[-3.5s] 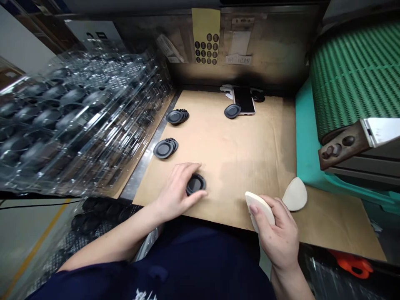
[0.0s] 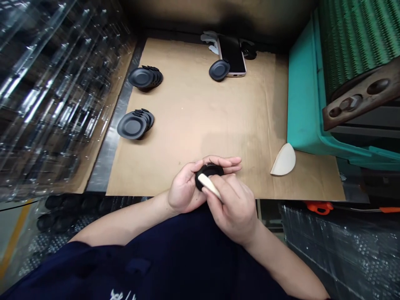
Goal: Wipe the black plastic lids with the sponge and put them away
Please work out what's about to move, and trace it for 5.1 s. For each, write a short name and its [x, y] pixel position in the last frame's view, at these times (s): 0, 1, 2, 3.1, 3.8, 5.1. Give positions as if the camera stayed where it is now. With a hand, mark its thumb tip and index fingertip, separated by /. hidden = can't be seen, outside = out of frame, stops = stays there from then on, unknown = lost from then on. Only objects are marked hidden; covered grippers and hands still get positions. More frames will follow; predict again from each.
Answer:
cream half-round sponge: [209, 185] [205, 191] [201, 187] [223, 171] [213, 190] [211, 183]
left hand: [204, 159]/[229, 165] [191, 149]/[224, 167] [187, 149]/[222, 166] [209, 160]/[231, 158] [205, 155]/[226, 158] [206, 157]/[232, 161]
right hand: [211, 189]/[206, 179] [209, 193]/[203, 186] [204, 188]/[202, 182] [225, 177]/[223, 165] [217, 192]/[215, 183] [217, 186]/[215, 178]

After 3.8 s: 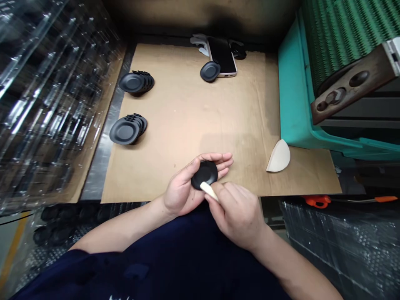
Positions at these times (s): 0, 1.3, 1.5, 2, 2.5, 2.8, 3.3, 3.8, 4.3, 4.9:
cream half-round sponge: [209, 191] [208, 185] [216, 178] [217, 179] [217, 179] [216, 190] [218, 185] [223, 189] [211, 190] [224, 189]
black plastic lid: [204, 175] [206, 178] [207, 179] stops
left hand: [200, 157]/[221, 158] [201, 159]/[227, 161] [203, 162]/[226, 161] [204, 163]/[228, 162] [204, 162]/[229, 162] [204, 162]/[229, 162] [206, 165]/[231, 165] [201, 161]/[230, 165] [203, 163]/[231, 168] [204, 163]/[229, 167]
right hand: [214, 193]/[211, 184] [213, 187]/[211, 179] [218, 183]/[218, 175] [218, 184]/[217, 177] [218, 183]/[216, 177] [219, 193]/[216, 194] [218, 187]/[215, 180] [222, 190]/[217, 181] [213, 193]/[210, 190] [224, 190]/[222, 183]

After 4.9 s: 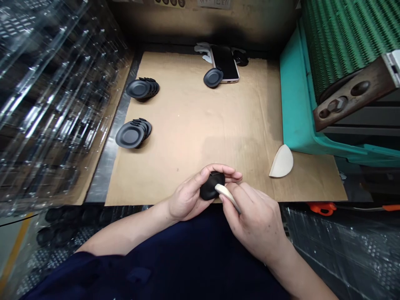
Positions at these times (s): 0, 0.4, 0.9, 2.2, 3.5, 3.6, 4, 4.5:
cream half-round sponge: [226, 194] [226, 190] [224, 189] [209, 199] [214, 190] [205, 197] [221, 185] [229, 179]
black plastic lid: [212, 185] [211, 184] [211, 185] [211, 184] [203, 178] [203, 179] [208, 180] [212, 186]
left hand: [206, 168]/[231, 172] [205, 168]/[228, 171] [207, 170]/[229, 171] [196, 157]/[231, 175] [200, 162]/[212, 165] [199, 161]/[215, 162] [203, 164]/[226, 158] [212, 171]/[232, 165]
right hand: [226, 195]/[224, 188] [224, 190]/[222, 180] [221, 190]/[219, 181] [214, 203]/[209, 196] [214, 196]/[212, 190] [211, 199]/[209, 190] [223, 188]/[222, 177] [227, 183]/[228, 174]

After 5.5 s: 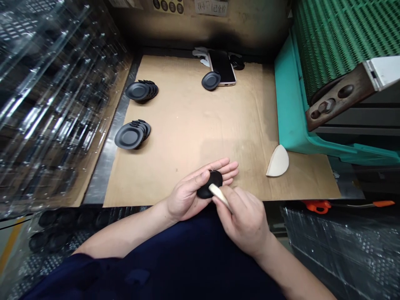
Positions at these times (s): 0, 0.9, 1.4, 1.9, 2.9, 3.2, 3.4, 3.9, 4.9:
cream half-round sponge: [219, 194] [213, 200] [206, 198] [215, 186] [205, 202] [212, 199] [225, 185] [240, 184] [220, 186]
left hand: [207, 170]/[228, 161] [207, 170]/[230, 169] [198, 161]/[230, 173] [203, 164]/[233, 176] [201, 163]/[218, 167] [201, 164]/[220, 163] [203, 165]/[227, 161] [198, 162]/[230, 164] [207, 169]/[231, 166]
right hand: [219, 198]/[216, 188] [213, 202]/[208, 196] [209, 202]/[205, 197] [214, 189]/[212, 180] [210, 205]/[205, 195] [217, 200]/[215, 193] [223, 192]/[223, 182] [235, 185]/[235, 174] [222, 190]/[219, 182]

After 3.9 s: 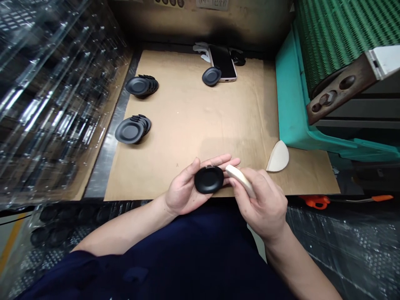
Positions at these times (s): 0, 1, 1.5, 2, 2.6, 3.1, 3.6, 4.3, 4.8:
cream half-round sponge: [240, 178] [221, 180] [215, 185] [219, 192] [235, 190] [244, 178] [249, 175] [244, 177] [241, 177]
black plastic lid: [209, 179] [210, 180] [211, 181] [209, 181] [204, 179] [206, 177] [204, 182] [179, 168] [133, 131]
left hand: [199, 155]/[230, 158] [207, 163]/[231, 160] [208, 163]/[232, 160] [206, 162]/[232, 161] [187, 154]/[227, 157] [198, 157]/[226, 156] [219, 199]/[197, 155] [189, 176]/[189, 155] [141, 131]/[126, 108]
right hand: [235, 179]/[235, 168] [222, 184]/[220, 177] [215, 189]/[212, 183] [219, 196]/[214, 192] [228, 193]/[228, 185] [239, 180]/[238, 172] [243, 171]/[245, 168] [242, 172]/[241, 169] [240, 174]/[240, 169]

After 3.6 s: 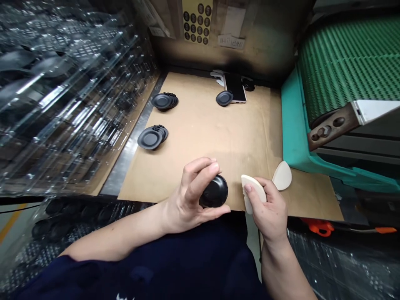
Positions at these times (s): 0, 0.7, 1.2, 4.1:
cream half-round sponge: [252, 191] [247, 192] [244, 192] [257, 178]
black plastic lid: [214, 191] [188, 176] [152, 138] hidden
left hand: [224, 209]/[213, 167] [196, 185]/[198, 165] [159, 139]/[150, 118] unknown
right hand: [247, 185]/[249, 183] [246, 187]/[246, 184] [245, 188]/[244, 183] [212, 221]/[210, 213]

